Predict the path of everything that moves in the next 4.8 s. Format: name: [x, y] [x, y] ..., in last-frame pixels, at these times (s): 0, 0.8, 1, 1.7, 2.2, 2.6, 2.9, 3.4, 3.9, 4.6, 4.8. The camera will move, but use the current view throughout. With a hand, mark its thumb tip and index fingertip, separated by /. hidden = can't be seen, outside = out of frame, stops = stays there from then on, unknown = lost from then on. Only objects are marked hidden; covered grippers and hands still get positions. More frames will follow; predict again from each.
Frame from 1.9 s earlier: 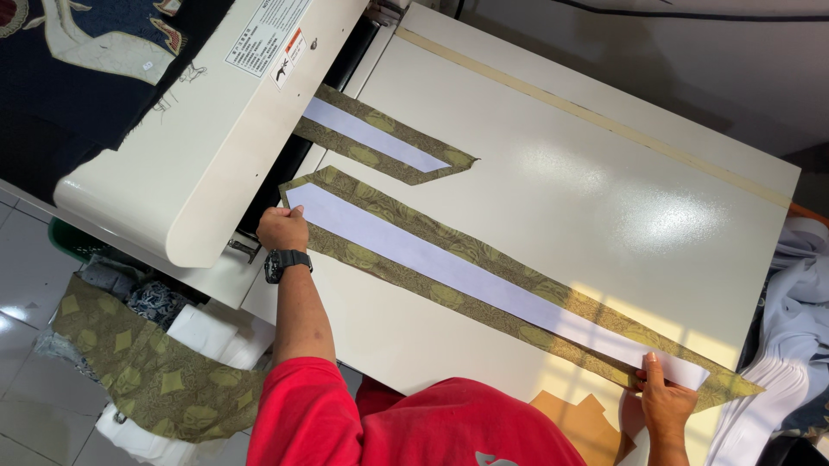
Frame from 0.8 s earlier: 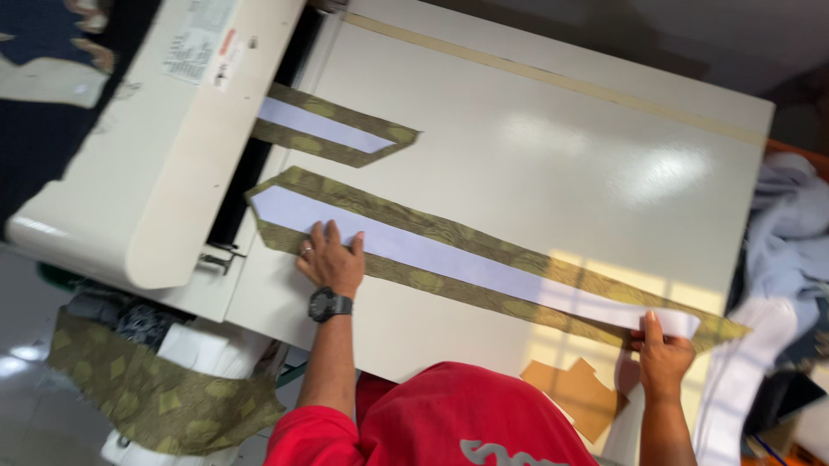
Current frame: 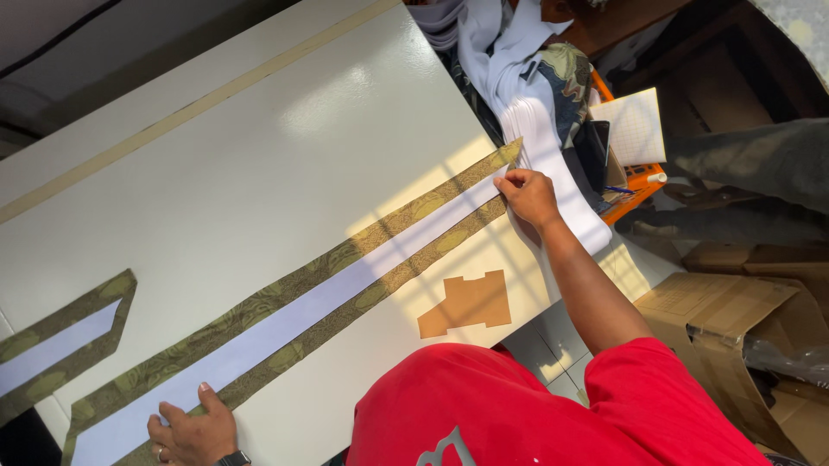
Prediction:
white interfacing strip: [304, 311] [281, 305] stops
brown cardboard template: [471, 303] [455, 297] [458, 291] [220, 367] [221, 348] [224, 354] stops
left hand: [208, 391]/[172, 408] [246, 390]/[197, 405] [255, 398]/[204, 413] [207, 433]/[220, 421] [193, 430]/[199, 434] [188, 421]/[176, 418] [196, 416]/[181, 414] stops
right hand: [497, 180]/[504, 182] [472, 306]/[472, 266] [467, 285]/[466, 272] [227, 391]/[214, 352] [218, 331]/[221, 316] [215, 342]/[218, 329] [215, 347]/[217, 335] stops

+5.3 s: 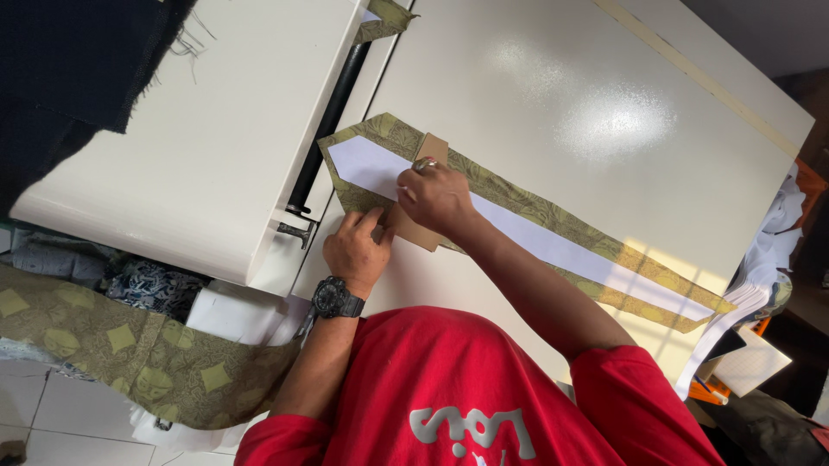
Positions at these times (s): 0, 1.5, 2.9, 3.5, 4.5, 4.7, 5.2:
brown cardboard template: [414, 228] [425, 212] [428, 204] [425, 204] [427, 199] [428, 195] [420, 184]
left hand: [393, 229]/[380, 210] [397, 232]/[382, 211] [397, 232]/[383, 212] [395, 232]/[381, 209] [396, 228]/[381, 207] [395, 225]/[380, 206] [406, 216]/[378, 185]
right hand: [404, 187]/[409, 184] [415, 159]/[420, 155] [442, 153]/[447, 151] [451, 156]/[435, 141] [435, 162]/[457, 139] [439, 155]/[458, 141] [496, 183]/[504, 176]

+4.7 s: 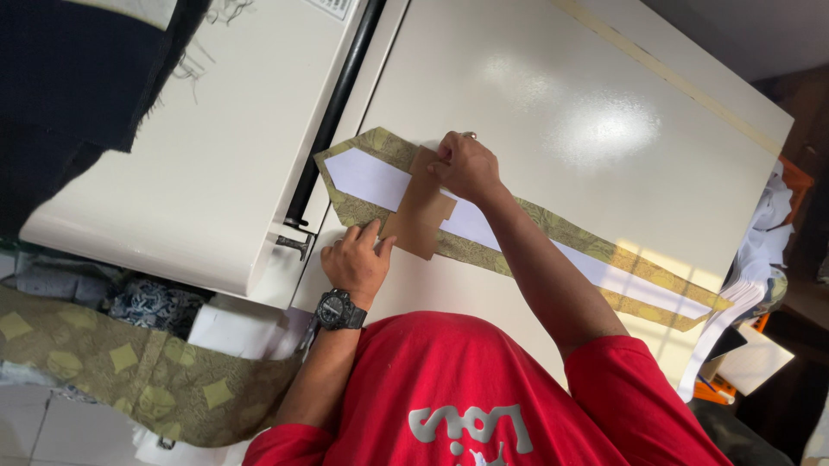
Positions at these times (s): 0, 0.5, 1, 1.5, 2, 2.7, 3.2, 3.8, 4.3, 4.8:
brown cardboard template: [422, 208] [407, 196] [409, 164] [596, 261] [592, 265] [600, 277] stops
left hand: [391, 240]/[376, 222] [401, 230]/[373, 202] [428, 213]/[415, 206] [601, 292]/[593, 283] [593, 292]/[582, 281] [622, 305]/[642, 275] [615, 304]/[631, 271] stops
right hand: [431, 170]/[447, 156] [486, 193]/[494, 185] [586, 306]/[580, 304] [621, 309]/[608, 300] [634, 307]/[626, 301] [626, 305]/[621, 304] [634, 312]/[633, 307] [633, 315]/[636, 301] [629, 292]/[629, 285] [625, 292]/[626, 284]

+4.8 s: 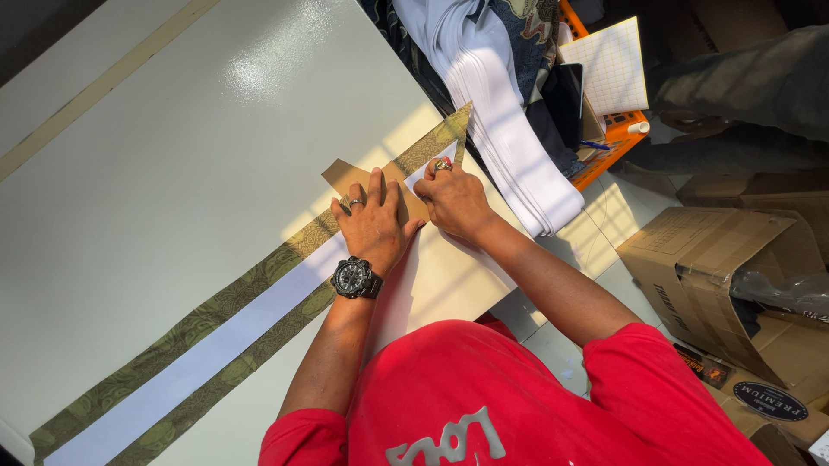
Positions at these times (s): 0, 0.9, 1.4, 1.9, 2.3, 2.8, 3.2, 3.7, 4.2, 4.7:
olive patterned tie fabric: [259, 276] [259, 276] [259, 276] [259, 276] [259, 276] [259, 276] [259, 276] [227, 290] [196, 269] [184, 269]
white interfacing strip: [272, 304] [272, 304] [272, 304] [272, 304] [272, 304] [272, 304] [272, 304] [254, 308] [224, 286] [215, 283]
brown cardboard template: [404, 202] [406, 202] [408, 203] [408, 204] [409, 203] [405, 203] [422, 273] [442, 290] stops
left hand: [421, 225]/[392, 182] [419, 224]/[396, 182] [421, 225]/[397, 182] [420, 224]/[396, 181] [420, 224]/[396, 180] [424, 222]/[393, 179] [288, 304]/[232, 296] [194, 374]/[155, 386] [152, 356]/[116, 366] [152, 351]/[113, 365]
right hand: [427, 197]/[418, 191] [426, 195]/[419, 187] [427, 195]/[418, 186] [434, 196]/[421, 186] [439, 197]/[428, 185] [425, 213]/[437, 212] [457, 241]/[464, 240] [401, 221]/[405, 187] [374, 195]/[381, 163] [369, 194]/[374, 160]

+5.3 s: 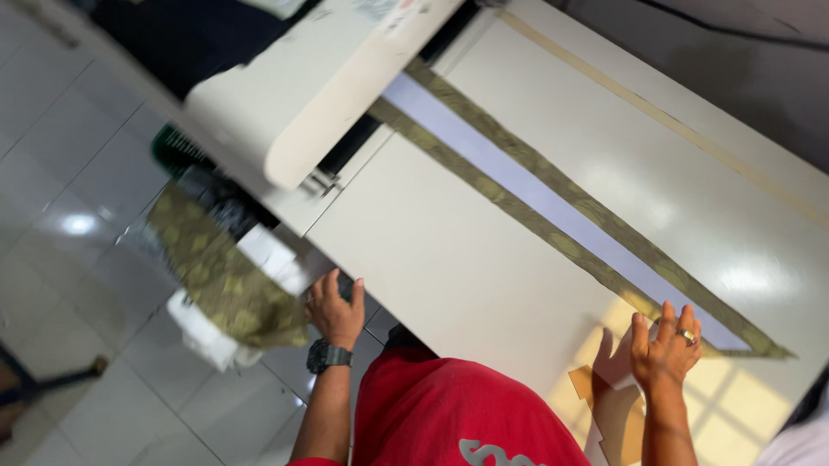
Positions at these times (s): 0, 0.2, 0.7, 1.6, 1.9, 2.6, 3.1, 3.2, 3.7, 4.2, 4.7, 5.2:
olive patterned tie fabric: [538, 164] [477, 141] stops
white interfacing strip: [525, 188] [459, 159] stops
olive patterned tie fabric: [223, 274] [223, 274] [209, 297] [235, 335] [91, 388] [163, 304] [350, 406] [392, 441] [549, 419] [577, 352] [569, 324] [580, 325]
left hand: [360, 280]/[337, 268] [314, 322]/[299, 319] [262, 353]/[258, 360] [318, 395]/[322, 397] [225, 361]/[239, 348] outside [169, 442]/[192, 432] [201, 405]/[219, 400] [369, 294]/[362, 281] [460, 265]/[438, 215] [465, 263]/[437, 211] [518, 291]/[488, 237]
right hand: [635, 316]/[667, 301] [604, 310]/[629, 290] [533, 345]/[553, 323] [403, 384]/[407, 362] [344, 394]/[347, 372] [328, 267]/[325, 244] [538, 244]/[561, 211] [659, 321]/[665, 279] [731, 438]/[750, 414] [675, 410]/[706, 396] [749, 447]/[783, 444] [666, 407]/[714, 404]

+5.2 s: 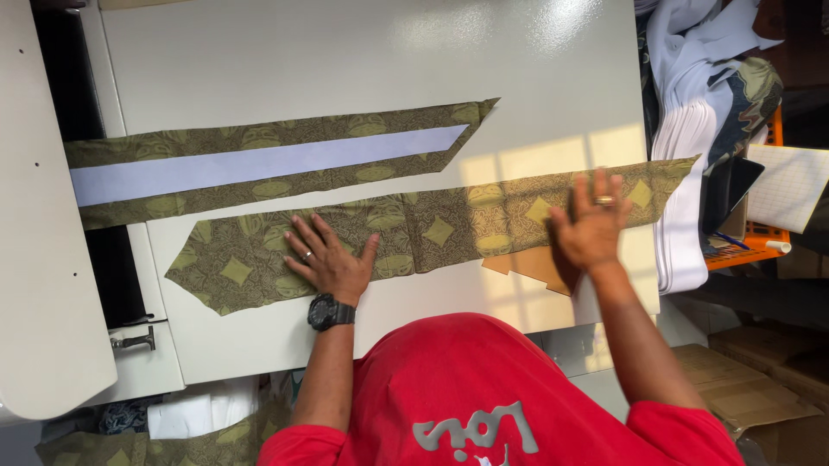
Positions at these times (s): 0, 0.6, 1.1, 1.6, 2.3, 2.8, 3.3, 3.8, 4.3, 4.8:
olive patterned tie fabric: [421, 232] [462, 233] [456, 234] [437, 242] [422, 255] stops
white interfacing strip: hidden hidden hidden hidden [690, 203] [727, 225] [594, 254] [549, 258] [429, 224] [436, 231]
left hand: [372, 235]/[308, 214] [320, 234]/[254, 228] [312, 233]/[245, 224] [311, 248]/[244, 240] [303, 268]/[243, 253] [480, 274]/[455, 221] [500, 315]/[497, 309] [325, 294]/[326, 289] [197, 252]/[191, 254] [196, 261]/[183, 268]
right hand: [563, 209]/[594, 173] [561, 218]/[598, 185] [569, 217]/[603, 188] [665, 205]/[685, 211] [711, 228]/[706, 235] [754, 237]/[742, 200] [630, 232]/[636, 187] [819, 207]/[825, 186] [628, 195]/[624, 193] [634, 203]/[631, 201]

